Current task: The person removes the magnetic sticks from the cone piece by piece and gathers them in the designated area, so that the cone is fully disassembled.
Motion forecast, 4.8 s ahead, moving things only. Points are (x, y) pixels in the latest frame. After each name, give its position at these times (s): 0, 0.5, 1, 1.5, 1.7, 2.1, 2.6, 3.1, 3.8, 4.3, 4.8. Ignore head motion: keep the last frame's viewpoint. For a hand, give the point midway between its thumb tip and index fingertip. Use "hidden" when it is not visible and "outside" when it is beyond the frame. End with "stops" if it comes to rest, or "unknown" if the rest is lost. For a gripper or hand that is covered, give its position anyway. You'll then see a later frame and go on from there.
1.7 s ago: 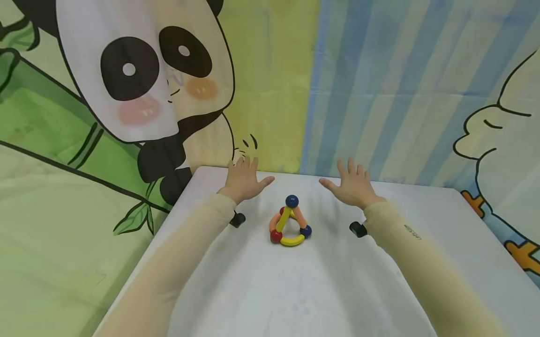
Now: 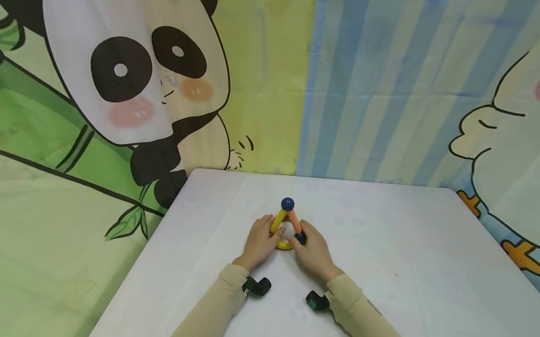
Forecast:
dark blue magnetic ball: (288, 204) (291, 206) (289, 203) (293, 200) (297, 200) (321, 204) (327, 205) (323, 202) stops
straight yellow magnetic stick: (278, 221) (278, 221) (278, 221) (278, 221) (278, 221) (278, 221) (278, 221) (278, 221) (278, 221) (276, 218) (264, 215)
right hand: (290, 229) (286, 206) (283, 204) (287, 200) (292, 199) (318, 203) (326, 205) (321, 202) (325, 204) (309, 210) (292, 219)

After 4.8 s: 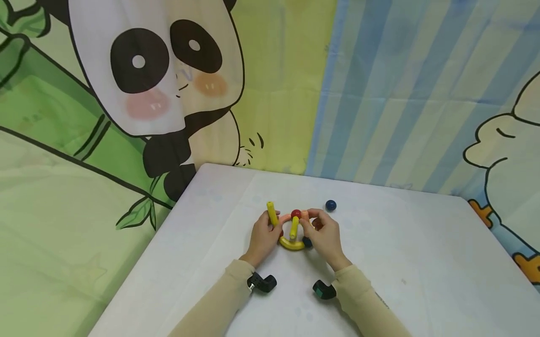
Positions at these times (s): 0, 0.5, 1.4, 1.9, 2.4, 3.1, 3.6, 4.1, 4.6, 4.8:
straight pink magnetic stick: (305, 219) (321, 230) (316, 238) (314, 240) (312, 239) (331, 232) (360, 213) stops
straight yellow magnetic stick: (294, 227) (289, 225) (280, 220) (280, 217) stops
straight yellow magnetic stick: (273, 213) (259, 216) (246, 216) (246, 216) stops
red magnetic ball: hidden (276, 227) (268, 222) (263, 219) stops
red magnetic ball: (296, 214) (296, 213) (290, 209) stops
dark blue magnetic ball: (307, 242) (304, 238) (294, 234) (292, 233) stops
curved yellow magnetic stick: (292, 245) (287, 241) (283, 238) (283, 235) hidden hidden hidden hidden hidden hidden
curved yellow magnetic stick: (308, 225) (306, 223) (299, 221) (297, 219) stops
curved pink magnetic stick: (284, 218) (282, 215) (278, 209) stops
left hand: (278, 218) (256, 208) (279, 221) (292, 233) stops
right hand: (301, 218) (325, 228) (319, 241) (316, 244) (316, 243) (337, 233) (366, 217) (369, 212) stops

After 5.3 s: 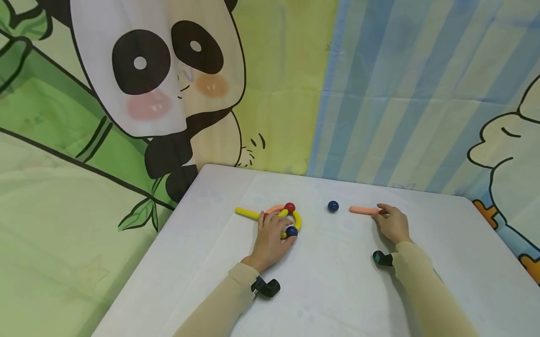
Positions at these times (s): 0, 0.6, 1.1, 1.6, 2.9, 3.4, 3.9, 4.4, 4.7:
straight yellow magnetic stick: (282, 214) (278, 218) (291, 226) (291, 229) (321, 230) (312, 237) stops
straight yellow magnetic stick: (248, 213) (245, 212) (263, 209) (267, 209) (275, 201) (272, 197) (277, 194) (283, 196) (284, 198)
red magnetic ball: (266, 216) (267, 218) (281, 222) (284, 224) hidden (270, 211) (272, 206) stops
red magnetic ball: (289, 208) (290, 207) (309, 221) hidden (299, 230) (294, 230) (291, 228) stops
dark blue magnetic ball: (292, 231) (291, 232) (300, 246) (300, 250) hidden (262, 234) (259, 229) stops
curved yellow magnetic stick: hidden (283, 235) (290, 245) (290, 248) hidden (260, 220) (260, 215) stops
curved yellow magnetic stick: (298, 219) (298, 219) (310, 238) hidden (291, 243) (281, 240) (271, 237) (262, 235) (263, 234)
curved pink magnetic stick: (276, 208) (275, 208) (294, 217) (292, 219) (289, 218) (283, 213) (283, 211) (286, 215) (287, 216)
left hand: (292, 230) (270, 217) (282, 225) (284, 228) (281, 221) (295, 234) (286, 229) (291, 231) (291, 232)
right hand: (375, 210) (363, 217) (308, 225) (290, 230) (324, 231) (314, 244) stops

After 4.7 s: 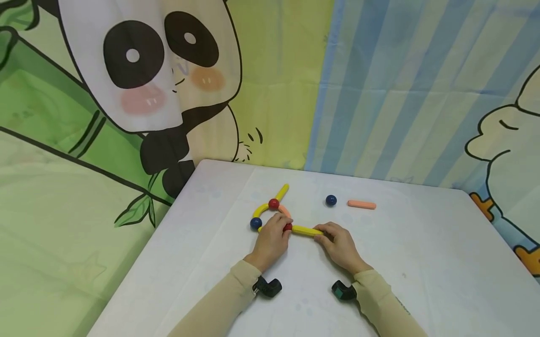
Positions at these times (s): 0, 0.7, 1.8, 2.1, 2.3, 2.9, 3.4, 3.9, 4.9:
straight yellow magnetic stick: (308, 231) (346, 220) (361, 213) stops
straight yellow magnetic stick: (282, 193) (284, 192) (284, 192) (284, 192) (284, 192) (290, 197) (303, 212) (314, 227) (308, 231)
red magnetic ball: (273, 204) (273, 204) (273, 204) (273, 204) (273, 204) (276, 205) (284, 211) (295, 219) (288, 224)
red magnetic ball: (288, 227) (285, 227) (285, 227) (285, 227) (285, 227) (283, 229) hidden hidden (258, 222)
dark blue magnetic ball: (256, 223) (254, 221) (254, 221) (254, 221) (254, 221) (252, 218) (255, 210) (269, 206) (274, 203)
curved yellow magnetic stick: (261, 210) (260, 208) (260, 208) (260, 208) (260, 208) (262, 207) (270, 206) (284, 208) (285, 210)
curved yellow magnetic stick: (261, 229) (258, 229) (258, 229) (258, 229) (258, 229) (255, 227) (253, 221) (261, 216) (261, 208)
curved pink magnetic stick: (285, 212) (284, 211) (284, 211) (284, 211) (284, 211) (285, 214) (286, 221) (290, 229) hidden
right hand: (313, 235) (352, 220) (370, 213) (372, 212) (374, 212) (365, 215) (327, 223) (323, 230) (315, 234)

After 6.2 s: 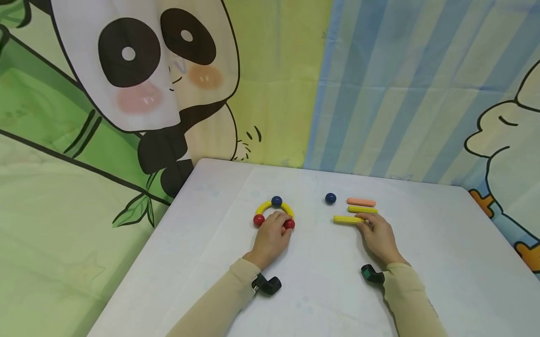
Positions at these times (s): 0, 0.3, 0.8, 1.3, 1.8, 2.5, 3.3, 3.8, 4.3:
straight yellow magnetic stick: (348, 220) (360, 219) stops
red magnetic ball: (289, 224) (289, 224) (289, 224) (289, 224) (289, 224) (299, 233) (305, 234) (306, 235) (310, 234)
red magnetic ball: (259, 220) (259, 220) (259, 220) (259, 220) (259, 220) (271, 221) (278, 219) (282, 217) hidden
dark blue magnetic ball: (277, 201) (277, 201) (277, 201) (277, 201) (277, 201) (293, 207) (303, 209) stops
curved yellow magnetic stick: (288, 210) (288, 210) (288, 210) (288, 210) (288, 210) (303, 219) (310, 217) stops
curved yellow magnetic stick: (263, 207) (263, 207) (263, 207) (263, 207) (263, 207) (279, 210) (290, 208) stops
left hand: (289, 224) (290, 224) (290, 225) (290, 224) (290, 224) (294, 229) (296, 236) (297, 238) (293, 239)
right hand: (357, 221) (369, 221) (372, 220) (374, 219) (382, 214) (314, 225) (300, 235) stops

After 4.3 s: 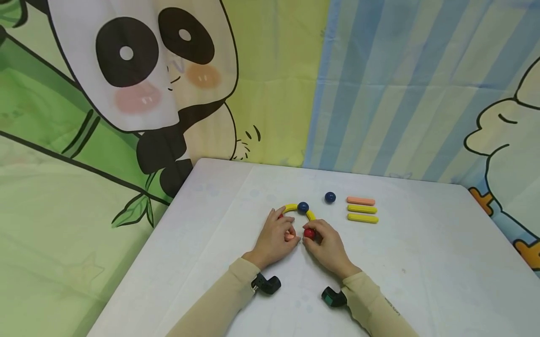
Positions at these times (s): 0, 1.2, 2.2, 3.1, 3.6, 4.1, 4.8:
red magnetic ball: (310, 233) (325, 232) (304, 239) (315, 215) (309, 199) stops
curved yellow magnetic stick: (311, 216) (313, 219) (293, 227) stops
curved yellow magnetic stick: (290, 208) (286, 209) (256, 219) stops
curved pink magnetic stick: (290, 236) hidden (228, 235) stops
left hand: (292, 238) (276, 214) (285, 224) stops
right hand: (303, 234) (314, 226) (297, 240) (311, 214) (306, 198) (305, 194) (309, 197)

